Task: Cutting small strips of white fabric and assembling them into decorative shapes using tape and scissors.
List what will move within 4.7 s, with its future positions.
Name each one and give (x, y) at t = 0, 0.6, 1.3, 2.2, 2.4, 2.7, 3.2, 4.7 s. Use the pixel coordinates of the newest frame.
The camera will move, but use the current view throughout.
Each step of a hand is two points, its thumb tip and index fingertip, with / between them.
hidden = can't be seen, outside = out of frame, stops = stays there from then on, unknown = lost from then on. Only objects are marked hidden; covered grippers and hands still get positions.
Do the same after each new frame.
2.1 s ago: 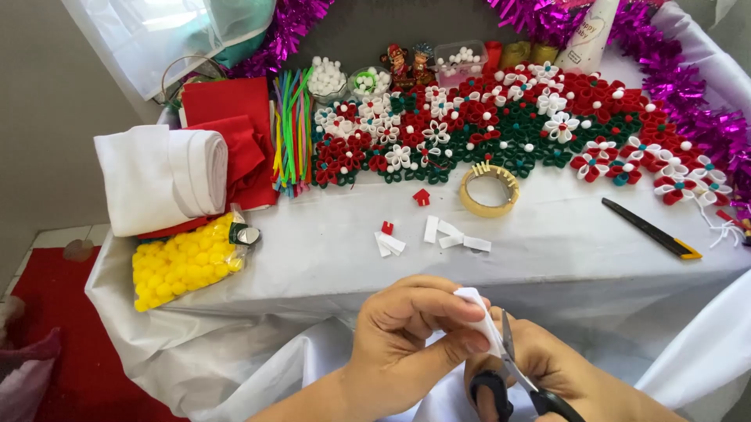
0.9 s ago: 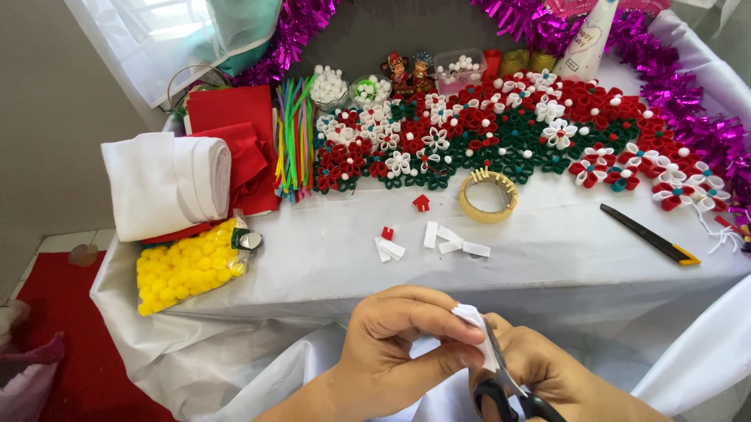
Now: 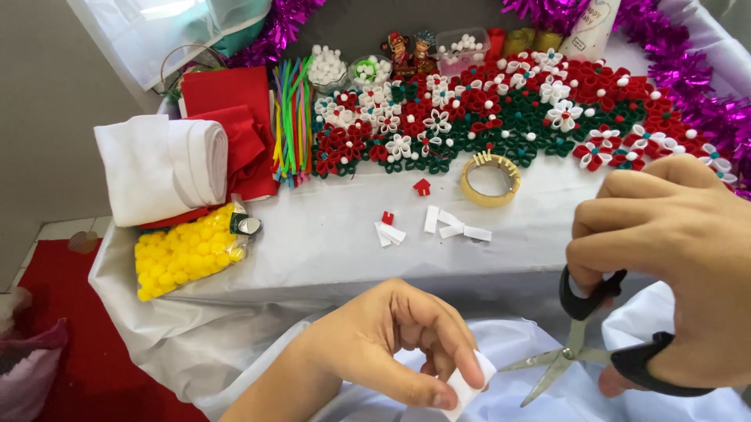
black-handled scissors: (582, 347) (560, 349) (562, 339) (572, 345) (564, 345) (550, 349) (550, 342) (532, 229)
folded white fabric strip: (467, 384) (468, 386) (470, 385) (470, 382) (469, 381) (468, 384) (466, 378) (465, 220)
left hand: (449, 407)/(473, 380) (452, 404)/(479, 377) (453, 396)/(486, 376) (453, 396)/(483, 373) (453, 396)/(482, 373) (454, 394)/(486, 375) (451, 389)/(482, 370) (410, 264)/(394, 219)
right hand: (603, 391)/(601, 306) (606, 390)/(583, 306) (602, 330)/(611, 299) (612, 383)/(608, 298) (601, 384)/(602, 302) (594, 388)/(582, 307) (579, 366)/(588, 309) (498, 219)/(527, 208)

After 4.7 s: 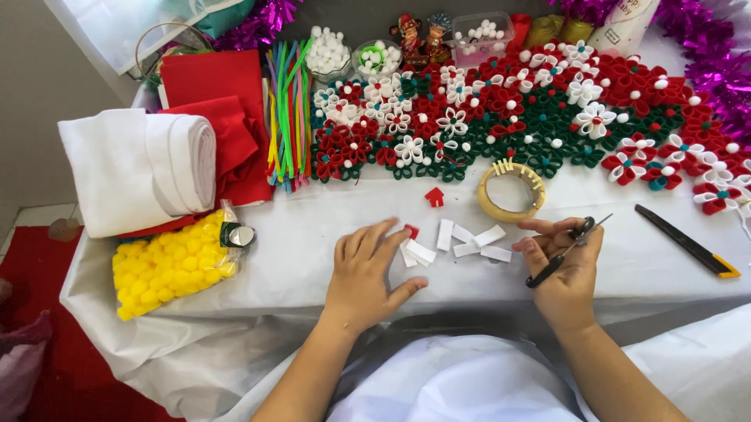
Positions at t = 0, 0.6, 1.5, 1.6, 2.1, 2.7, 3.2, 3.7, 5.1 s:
black-handled scissors: (566, 252) (605, 243) (575, 223) stops
folded white fabric strip: (489, 236) (489, 236) hidden hidden hidden (438, 224) (443, 225) (454, 222) (431, 254)
small notched red felt piece: (411, 232) (369, 206) stops
left hand: (425, 284)/(409, 233) (417, 273)/(396, 230) (425, 283)/(405, 233) (425, 283)/(405, 234) (426, 244)/(422, 217) (424, 231)/(421, 229) (439, 241)/(440, 227) (441, 238)/(427, 207) (440, 252)/(425, 249)
right hand: (525, 237)/(559, 227) (584, 297)/(614, 202) (440, 244)/(451, 223) (440, 238)/(450, 230) (446, 234)/(433, 224) (454, 225)/(441, 227) (449, 231)/(456, 231) (477, 224)/(482, 216) (441, 244)/(432, 242)

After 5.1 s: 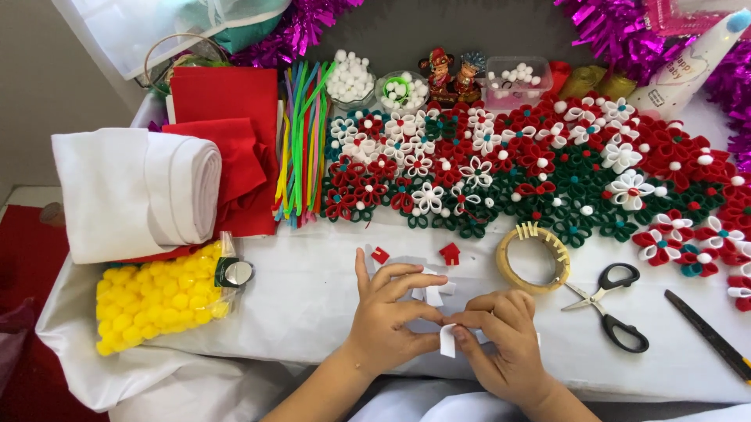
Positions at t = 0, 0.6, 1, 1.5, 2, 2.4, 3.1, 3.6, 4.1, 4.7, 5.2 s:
black-handled scissors: (603, 305) (603, 305) (603, 305) (603, 305) (603, 305) (603, 305) (603, 305) (603, 305) (603, 305) (603, 305) (621, 325)
folded white fabric strip: (448, 339) (453, 334) (448, 321) (451, 317) (412, 275) (455, 184) (473, 205) (482, 212) (489, 226) (481, 213) (487, 216)
small piece of masking tape: hidden hidden hidden hidden hidden hidden (537, 227) (534, 206) hidden hidden hidden
left hand: (457, 333)/(440, 327) (450, 347)/(447, 329) (452, 325)/(447, 321) (452, 324)/(442, 324) (419, 280)/(390, 292) (457, 187)/(453, 180) (476, 209)/(469, 201) (485, 218)/(479, 206) (490, 230)/(480, 218) (482, 217)/(470, 208) (488, 221)/(484, 207)
right hand: (460, 326)/(448, 320) (459, 321)/(458, 318) (465, 330)/(454, 313) (462, 317)/(461, 321) (569, 244)/(578, 227) (557, 227)/(545, 202) (546, 224)/(547, 197) (543, 212)/(579, 185) (525, 232)/(577, 186) (589, 221)/(615, 184) (634, 362)/(657, 332)

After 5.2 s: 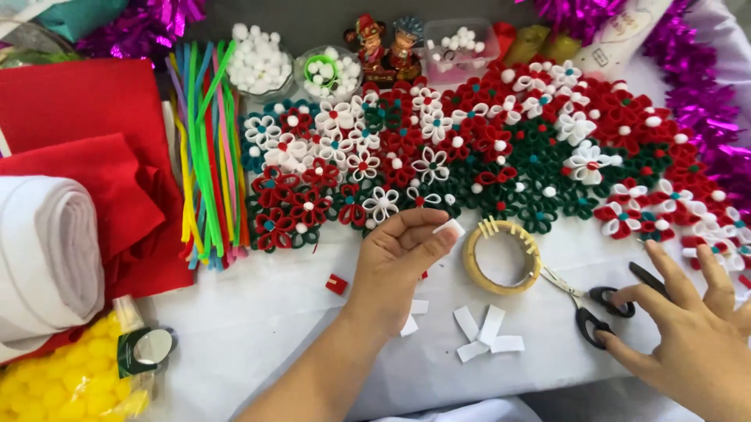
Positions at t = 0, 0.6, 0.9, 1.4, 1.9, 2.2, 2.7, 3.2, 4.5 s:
black-handled scissors: (584, 302) (656, 286) (518, 311) (507, 304) (587, 312) (574, 329) (559, 336) (564, 334) (518, 314)
folded white fabric strip: (448, 230) (460, 240) (460, 262) (462, 271) (471, 280) (481, 308) (476, 317) (480, 318) (455, 245)
left hand: (451, 237)/(444, 217) (461, 247)/(456, 229) (466, 267)/(448, 249) (474, 278)/(451, 262) (476, 284)/(434, 235) (484, 317)/(461, 252) (483, 337)/(469, 285) (490, 336)/(475, 289) (451, 249)/(451, 239)
right hand: (601, 339)/(618, 306) (640, 303)/(675, 283) (488, 370)/(530, 328) (482, 355)/(531, 332) (558, 369)/(592, 324) (569, 386)/(629, 345) (563, 383)/(622, 355) (564, 372)/(630, 350) (484, 331)/(518, 306)

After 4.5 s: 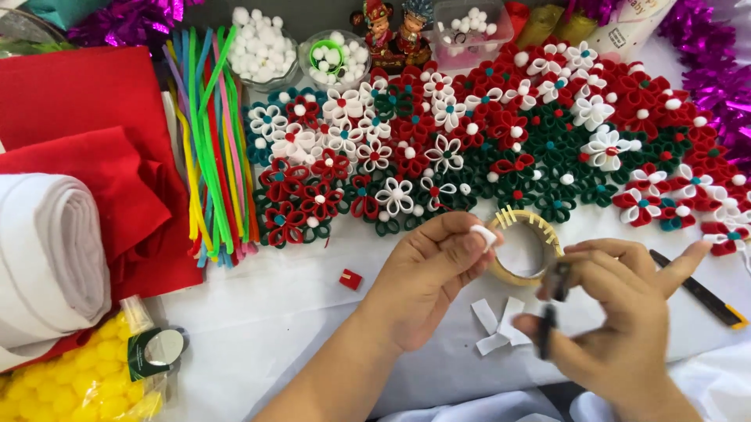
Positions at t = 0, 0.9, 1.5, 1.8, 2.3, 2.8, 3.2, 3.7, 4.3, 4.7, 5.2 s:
black-handled scissors: (549, 307) (503, 276) (509, 273) (576, 285) (626, 288) (642, 269) stops
folded white fabric strip: (483, 237) (473, 240) (475, 243) (482, 245) (482, 225) (481, 225) (464, 216) (448, 209) (451, 208) stops
left hand: (479, 241)/(479, 231) (471, 238)/(480, 239) (476, 246)/(481, 238) (482, 247)/(482, 240) (482, 229)/(480, 219) (486, 233)/(483, 216) (471, 219)/(469, 209) (452, 209)/(449, 203) stops
right hand: (513, 325)/(548, 298) (502, 292)/(537, 290) (527, 275)/(543, 291) (541, 279)/(586, 285) (625, 307)/(646, 298) (601, 234)/(632, 239) (514, 197)/(545, 183) outside (668, 307)/(664, 296) (677, 307)/(667, 297) (671, 306)/(664, 310)

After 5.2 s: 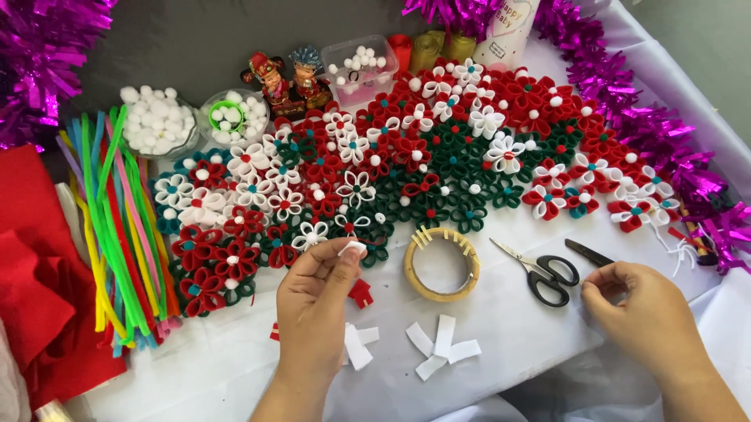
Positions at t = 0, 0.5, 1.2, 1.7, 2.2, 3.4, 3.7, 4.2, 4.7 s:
folded white fabric strip: (353, 250) (352, 248) (366, 253) (390, 288) (395, 291) (398, 280) (389, 272) (378, 264) (369, 266)
small piece of masking tape: hidden hidden (400, 265) (406, 296) (406, 298) (414, 277) (404, 272) (396, 271) (388, 270)
left hand: (352, 253)/(353, 242) (352, 251)/(352, 239) (367, 257)/(360, 241) (393, 290)/(369, 266) (394, 295)/(370, 269) (397, 286)/(383, 264) (385, 278)/(364, 254) (375, 273)/(355, 251) (381, 272)/(375, 261)
right hand: (589, 290)/(586, 294) (653, 259)/(657, 255) (406, 262)/(410, 265) (434, 288)/(420, 292) (421, 292)/(426, 295) (414, 286)/(425, 273) (424, 267)/(413, 245) (384, 267)/(397, 266) (436, 221)/(432, 216)

